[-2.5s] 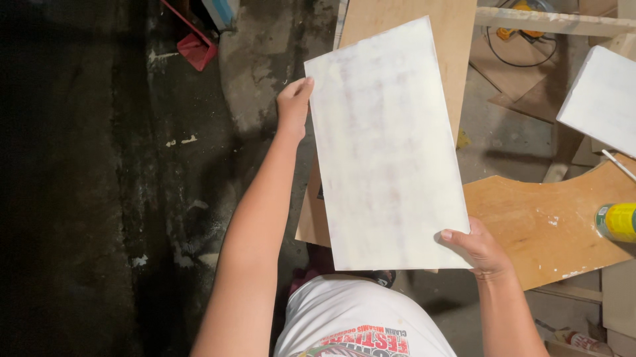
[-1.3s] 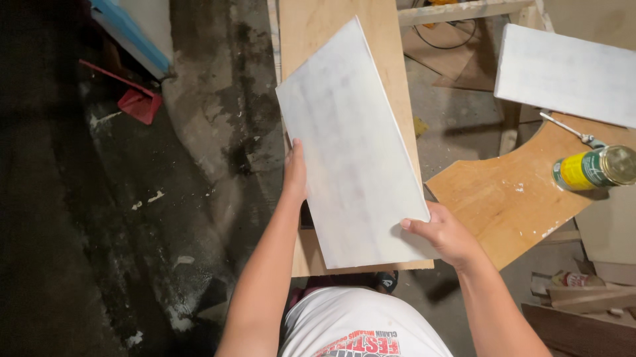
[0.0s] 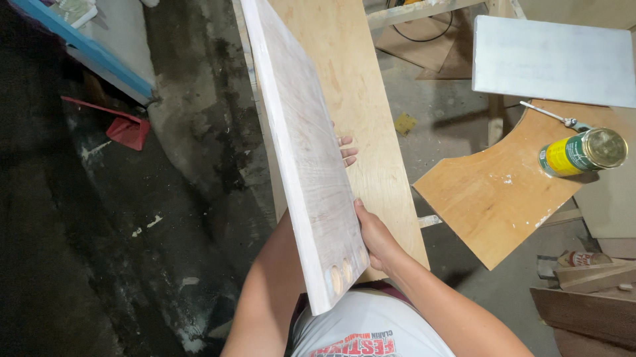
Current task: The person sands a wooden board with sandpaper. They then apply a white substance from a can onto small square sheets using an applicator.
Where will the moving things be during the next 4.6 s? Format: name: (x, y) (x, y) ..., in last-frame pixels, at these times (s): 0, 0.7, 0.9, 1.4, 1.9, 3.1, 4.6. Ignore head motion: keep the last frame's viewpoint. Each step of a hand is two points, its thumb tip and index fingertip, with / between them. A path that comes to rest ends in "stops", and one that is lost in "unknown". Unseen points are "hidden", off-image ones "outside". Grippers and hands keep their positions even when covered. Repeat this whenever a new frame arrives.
wooden board with three round holes and one white face: (310, 159) (340, 118) (342, 113) (341, 116) stops
left hand: (331, 124)/(355, 129) (308, 162)/(309, 159) (309, 172)/(307, 170) (311, 180)/(306, 181) (314, 182)/(307, 184) (334, 218)/(317, 197) (411, 235)/(405, 239)
right hand: (358, 203)/(338, 216) (398, 145)/(392, 158) (396, 142)/(392, 155) (394, 141)/(389, 155) (384, 156)/(394, 155) (364, 206)/(370, 184) (493, 198)/(498, 187)

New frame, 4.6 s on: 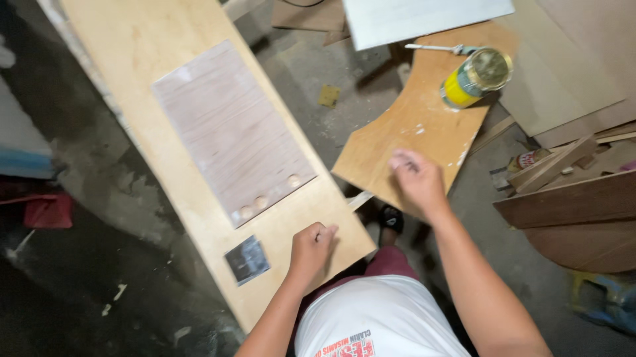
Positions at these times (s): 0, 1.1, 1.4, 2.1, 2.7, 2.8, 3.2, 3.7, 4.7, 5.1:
round metal can lid: (490, 68) (475, 75) (528, 55) (414, 142) stops
gray square scraper sheet: (247, 260) (247, 260) (247, 260) (247, 260) (247, 260) (253, 258) (283, 255) (322, 209) (378, 181) (381, 185)
dark square scraper sheet with white smears: hidden hidden hidden hidden hidden hidden hidden (321, 206) (394, 193) (392, 188)
left hand: (336, 234)/(333, 240) (489, 109)/(461, 73) (490, 111)/(458, 81) (355, 214)/(352, 212) (267, 265)/(216, 275) (270, 265)/(222, 274) (285, 263)/(279, 258) (309, 224)/(311, 222) (380, 190)/(374, 192) (387, 199)/(391, 211)
right hand: (397, 169)/(398, 157) (470, 99)/(480, 64) (516, 71)/(522, 43) (418, 117)/(420, 115) (303, 251)/(300, 243) (291, 252)/(289, 244) (290, 256)/(270, 244) (335, 199)/(341, 194) (402, 198)/(400, 201) (400, 211)/(390, 194)

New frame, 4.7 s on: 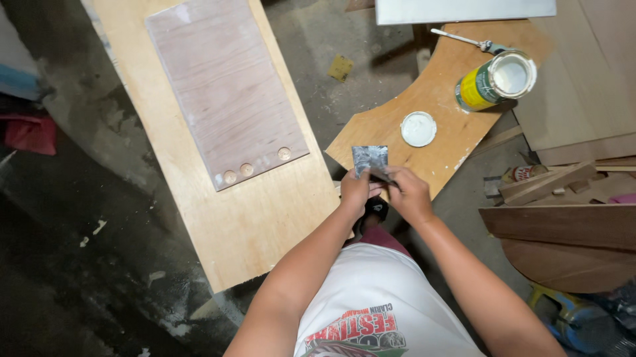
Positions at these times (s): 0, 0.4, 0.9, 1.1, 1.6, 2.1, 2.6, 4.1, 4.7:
left hand: (370, 171)/(364, 172) (375, 181)/(377, 193) (374, 182)/(380, 195) (374, 181)/(379, 194) (375, 181)/(379, 193) (375, 180)/(380, 194) (375, 180)/(381, 194) (373, 180)/(378, 193) (374, 177)/(377, 188)
right hand: (389, 183)/(387, 185) (385, 196)/(379, 177) (383, 178)/(380, 176) (385, 182)/(381, 181) (386, 180)/(385, 180) (388, 170)/(386, 173) (388, 164)/(387, 169) (383, 173)/(380, 172) (391, 170)/(385, 171)

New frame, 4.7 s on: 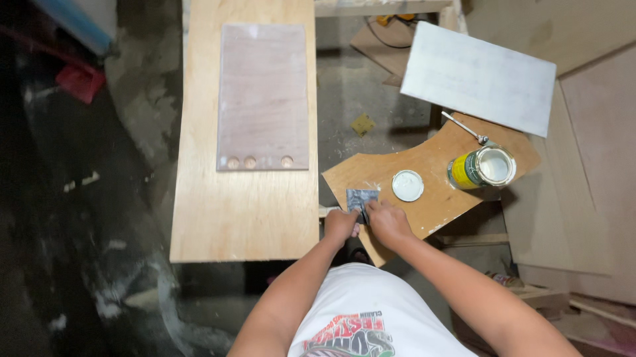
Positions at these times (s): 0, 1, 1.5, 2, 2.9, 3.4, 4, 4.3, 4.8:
gray square scraper sheet: (359, 201) (357, 197) (360, 197) (358, 197) (357, 203) (335, 224) (330, 212) (327, 210) (335, 193)
dark square scraper sheet with white smears: (367, 212) hidden hidden hidden (363, 211) (361, 213) (380, 125) (384, 156) (385, 223)
left hand: (359, 215)/(358, 227) (355, 219)/(357, 230) (354, 215)/(356, 230) (355, 219)/(357, 229) (354, 218)/(359, 230) (325, 237)/(329, 246) (328, 236)/(325, 238) (325, 230)/(326, 231) (327, 211)/(325, 202)
right hand: (376, 215)/(371, 215) (356, 229)/(361, 215) (355, 214)/(357, 212) (362, 216)/(362, 214) (371, 213)/(368, 211) (368, 216)/(363, 205) (385, 131)/(387, 131) (389, 156)/(394, 160) (388, 226)/(398, 225)

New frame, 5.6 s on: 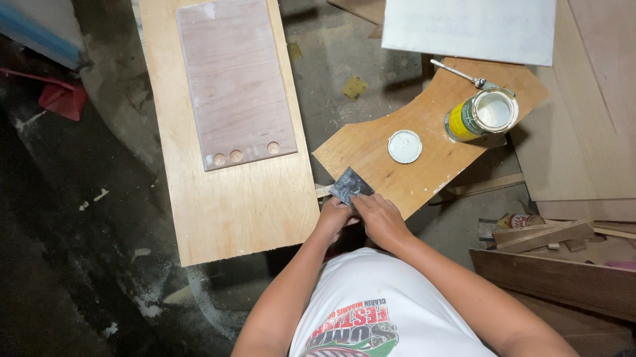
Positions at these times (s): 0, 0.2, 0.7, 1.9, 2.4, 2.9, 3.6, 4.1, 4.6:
gray square scraper sheet: (350, 186) (351, 188) (339, 215) (346, 201) (341, 186) (361, 189) (353, 181) (342, 194) (347, 175)
dark square scraper sheet with white smears: (372, 181) (369, 179) (360, 171) (370, 173) (377, 178) (396, 176) (376, 173) (361, 171) (386, 146)
left hand: (366, 206)/(357, 202) (349, 201)/(348, 202) (330, 223)/(333, 227) (337, 213)/(338, 209) (327, 199)/(326, 196) (341, 191)/(345, 187) (353, 197)/(348, 184) (339, 206)/(337, 193) (336, 194)/(343, 182)
right hand: (369, 219)/(354, 206) (373, 224)/(360, 210) (368, 180)/(359, 169) (375, 188)/(369, 172) (381, 186)/(379, 184) (400, 181)/(400, 184) (379, 205)/(358, 186) (377, 188)/(358, 168) (387, 159)/(384, 144)

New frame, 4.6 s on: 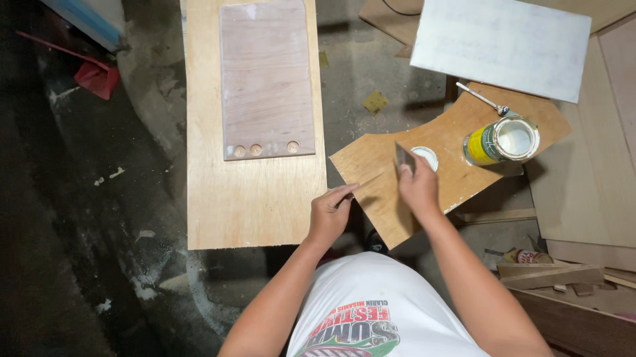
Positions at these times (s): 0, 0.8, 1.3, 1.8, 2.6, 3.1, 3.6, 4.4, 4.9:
gray square scraper sheet: (364, 182) (357, 190) (348, 197) (343, 196) (368, 223) (404, 189) (436, 172) (469, 159) (469, 153)
dark square scraper sheet with white smears: (404, 160) (397, 176) (393, 184) (381, 195) (368, 190) (402, 159) (421, 146) (452, 138) (455, 132)
screwdriver with green and black handle: (497, 107) (497, 107) (497, 107) (497, 107) (497, 107) (512, 103) (538, 99) (539, 131) (567, 130)
left hand: (350, 200)/(359, 189) (349, 198)/(350, 194) (346, 203)/(347, 207) (337, 201)/(336, 194) (360, 207)/(365, 209) (407, 183)/(403, 177) (425, 166)/(424, 165) (466, 164)/(455, 160) (451, 155)/(455, 153)
right hand: (404, 172)/(402, 157) (404, 194)/(395, 177) (398, 190)/(399, 182) (392, 194)/(391, 191) (374, 214)/(375, 208) (547, 131)/(545, 120) (544, 127)/(547, 116) (539, 146)/(546, 131) (563, 137)/(576, 130)

